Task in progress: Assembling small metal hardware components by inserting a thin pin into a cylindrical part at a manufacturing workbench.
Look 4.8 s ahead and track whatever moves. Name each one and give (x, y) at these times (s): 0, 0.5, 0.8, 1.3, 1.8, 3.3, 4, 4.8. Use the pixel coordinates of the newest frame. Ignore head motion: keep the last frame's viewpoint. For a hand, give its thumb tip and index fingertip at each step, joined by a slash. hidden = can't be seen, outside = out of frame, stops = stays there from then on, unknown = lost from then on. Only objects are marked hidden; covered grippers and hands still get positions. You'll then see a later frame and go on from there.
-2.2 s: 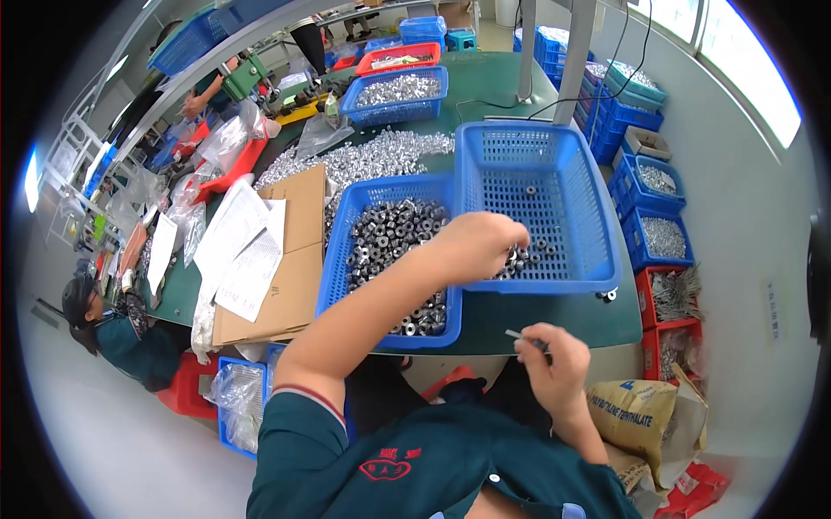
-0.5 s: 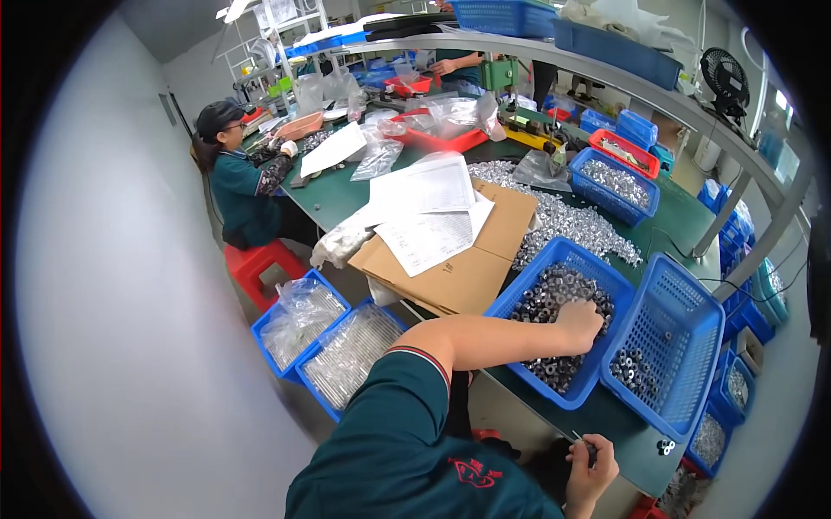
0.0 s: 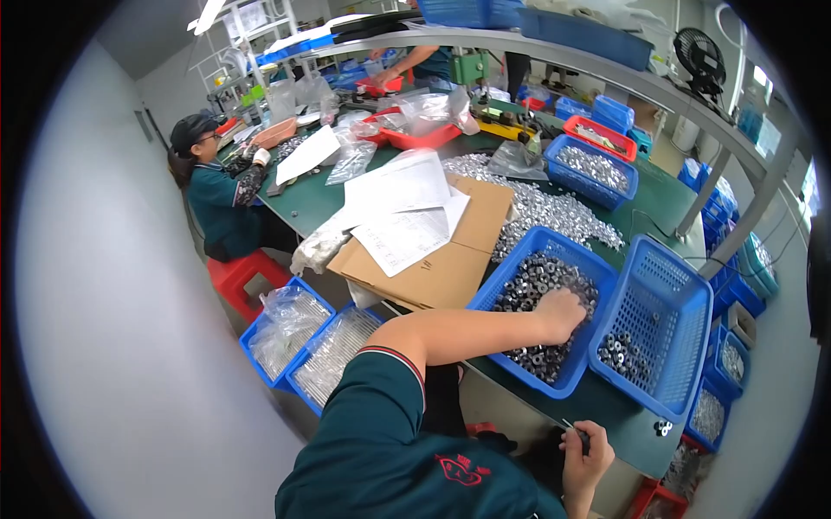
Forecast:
thin metal pin tool with dark handle: (576, 433) (582, 427) (587, 408) (571, 404) (579, 413) (604, 448) (579, 439) (579, 405)
small cylindrical metal part: hidden (581, 322) (561, 376) (552, 393) (555, 386) hidden hidden hidden
left hand: (565, 323)/(570, 320) (574, 328)/(582, 320) (555, 382)/(567, 369) (544, 399)/(555, 389) (548, 387)/(562, 379) (634, 334)/(639, 337) (549, 320)/(554, 318) (543, 388)/(558, 374)
right hand: (574, 430)/(578, 427) (571, 426)/(582, 420) (577, 404)/(591, 398) (569, 409)/(580, 408) (571, 406)/(578, 408) (598, 442)/(604, 443) (569, 433)/(578, 432) (573, 405)/(581, 395)

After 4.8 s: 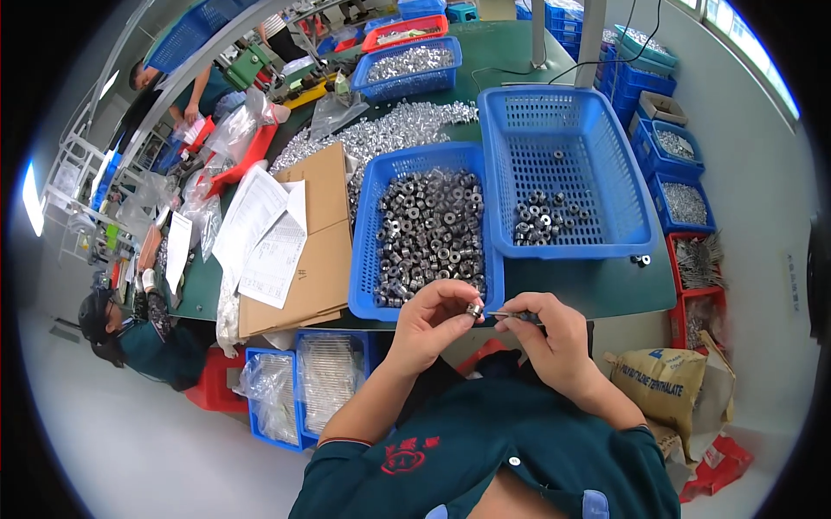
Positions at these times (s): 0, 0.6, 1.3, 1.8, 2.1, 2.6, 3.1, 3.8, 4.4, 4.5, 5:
thin metal pin tool with dark handle: (518, 315) (511, 323) (527, 322) (502, 319) (558, 303) (575, 330) (545, 332) (545, 339) (509, 317) (502, 319) (499, 323)
small cylindrical metal part: hidden hidden hidden hidden hidden hidden hidden (453, 221) (462, 308) (466, 312) (468, 320)
left hand: (469, 320)/(474, 297) (474, 323)/(470, 284) (477, 323)/(476, 289) (479, 322)/(495, 286) (514, 260)/(537, 238) (546, 205)/(550, 205) (451, 224)/(451, 220) (456, 235)/(452, 218) (459, 321)/(458, 297) (465, 324)/(465, 303) (465, 331)/(468, 312)
right hand: (512, 318)/(512, 304) (500, 323)/(508, 320) (520, 317)/(522, 320) (512, 332)/(509, 322) (546, 317)/(548, 308) (565, 332)/(570, 327) (536, 333)/(541, 326) (534, 338)/(538, 332) (501, 318)/(500, 306) (497, 324)/(496, 312) (483, 331)/(503, 324)

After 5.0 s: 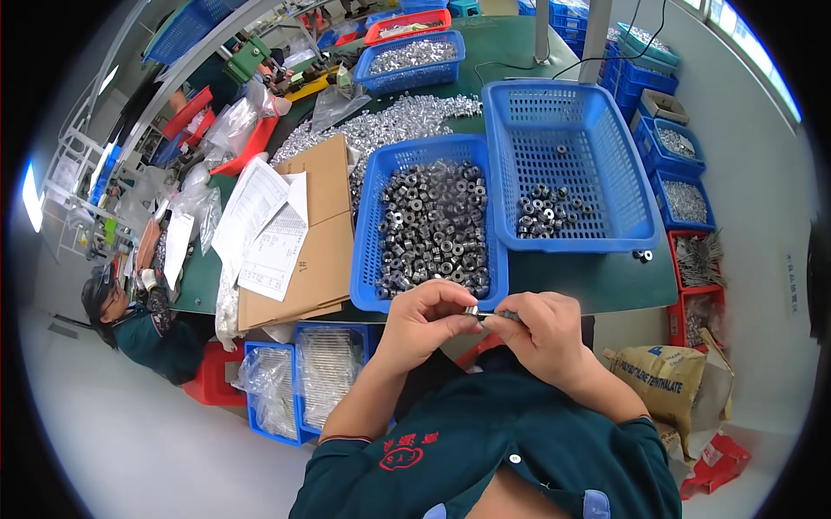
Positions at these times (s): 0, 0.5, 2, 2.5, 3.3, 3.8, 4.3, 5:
thin metal pin tool with dark handle: (504, 314) (523, 308) (579, 283) (568, 301) (537, 348) (535, 367) (471, 372) (430, 391)
small cylindrical metal part: (471, 311) (473, 313) (553, 272) (554, 304) (527, 349) (515, 375) (458, 387) (420, 407)
left hand: (469, 322)/(471, 303) (471, 322)/(475, 305) (549, 282)/(551, 264) (543, 313)/(553, 288) (522, 359)/(525, 338) (516, 389)/(514, 371) (463, 397)/(458, 379) (426, 414)/(415, 397)
right hand: (487, 322)/(507, 315) (509, 312)/(522, 305) (568, 282)/(568, 282) (565, 297)/(559, 300) (543, 339)/(537, 359) (525, 369)/(522, 369) (471, 375)/(466, 373) (428, 395)/(427, 399)

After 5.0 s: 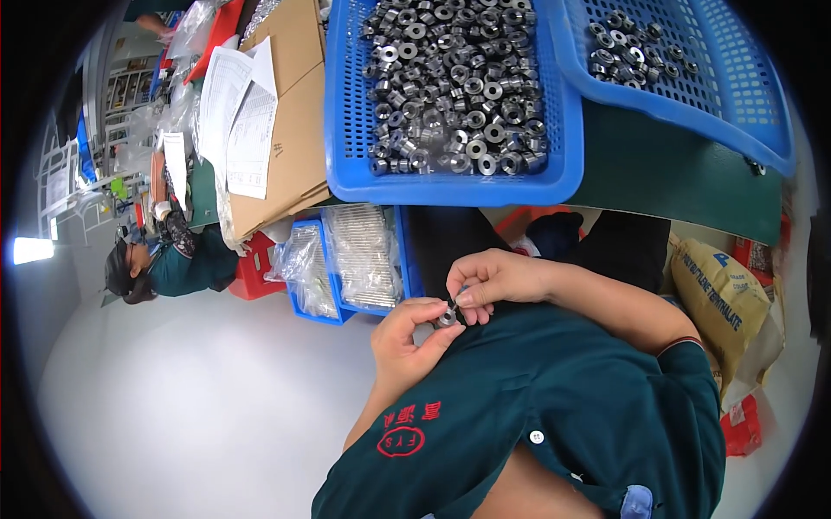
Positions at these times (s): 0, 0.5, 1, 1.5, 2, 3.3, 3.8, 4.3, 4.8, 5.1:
thin metal pin tool with dark handle: (461, 293) (462, 309) (467, 299) (459, 311) (451, 294) (464, 291) (469, 279) (473, 268) (495, 254) (505, 251)
small cylindrical metal part: (445, 318) (445, 324) (446, 325) (443, 326) (428, 310) (418, 294) (430, 287) (430, 290) (402, 306) (417, 306)
left hand: (454, 325)/(439, 306) (457, 332)/(447, 313) (460, 331)/(448, 312) (459, 331)/(447, 310) (444, 316)/(434, 296) (432, 290)/(429, 271) (444, 285)/(440, 266) (445, 293)/(441, 265) (418, 298)/(408, 276) (428, 300)/(423, 276)
right hand: (458, 300)/(457, 302) (453, 297)/(478, 320) (459, 314)/(464, 308) (456, 309)/(466, 322) (458, 292)/(456, 302) (458, 307)/(474, 288) (463, 285)/(467, 275) (464, 281)/(472, 267) (502, 245)/(516, 273) (514, 246)/(522, 267)

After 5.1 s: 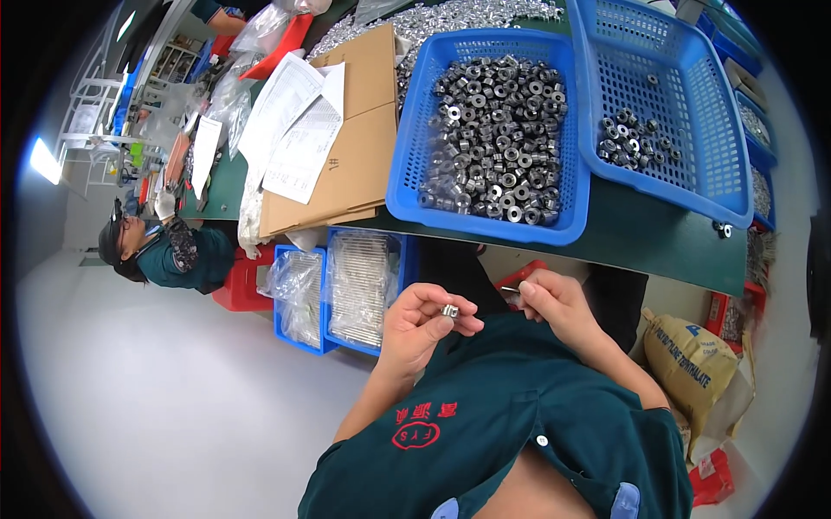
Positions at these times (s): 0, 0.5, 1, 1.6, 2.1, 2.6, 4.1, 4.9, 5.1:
thin metal pin tool with dark handle: (513, 289) hidden hidden hidden hidden hidden (557, 279) (566, 274) (572, 273)
small cylindrical metal part: (449, 311) (657, 300) (691, 269) (720, 238) stops
left hand: (447, 318)/(445, 298) (641, 303)/(650, 290) (702, 245)/(702, 236) (698, 261)/(701, 250) (516, 111)/(514, 106) (549, 111)/(541, 104) (509, 275)/(513, 248) (513, 272)/(512, 243) (513, 275)/(514, 237)
right hand: (522, 286)/(524, 306) (570, 292)/(572, 291) (565, 294)/(567, 296) (564, 292)/(566, 292) (565, 291)/(569, 292) (572, 292)/(573, 295) (539, 282)/(560, 280) (544, 279)/(559, 273) (556, 276)/(567, 272)

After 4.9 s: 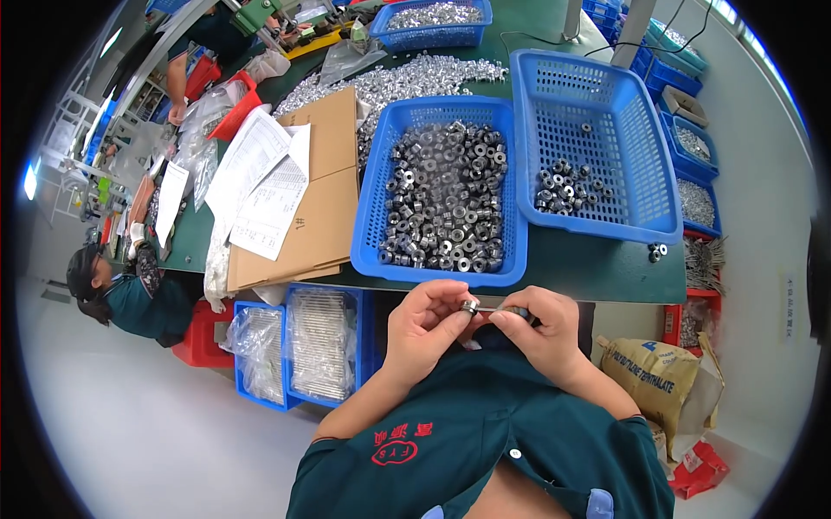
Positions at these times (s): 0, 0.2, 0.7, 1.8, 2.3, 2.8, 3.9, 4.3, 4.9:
thin metal pin tool with dark handle: (512, 310) (516, 308) (493, 313) (577, 317) (557, 317) (554, 321) (523, 304) (521, 311) (537, 299)
left hand: (465, 314)/(462, 289) (466, 317)/(464, 284) (465, 317)/(481, 278) (556, 184)/(561, 185) (451, 141)/(449, 133) (454, 151)/(448, 141) (481, 310)/(492, 270) (479, 312)/(496, 278) (466, 297)/(479, 278)
right hand: (493, 317)/(505, 310) (503, 313)/(512, 308) (497, 320)/(505, 313) (571, 316)/(574, 318) (546, 317)/(552, 314) (543, 322)/(548, 319) (513, 307)/(522, 296) (509, 315)/(523, 310) (521, 299)/(536, 301)

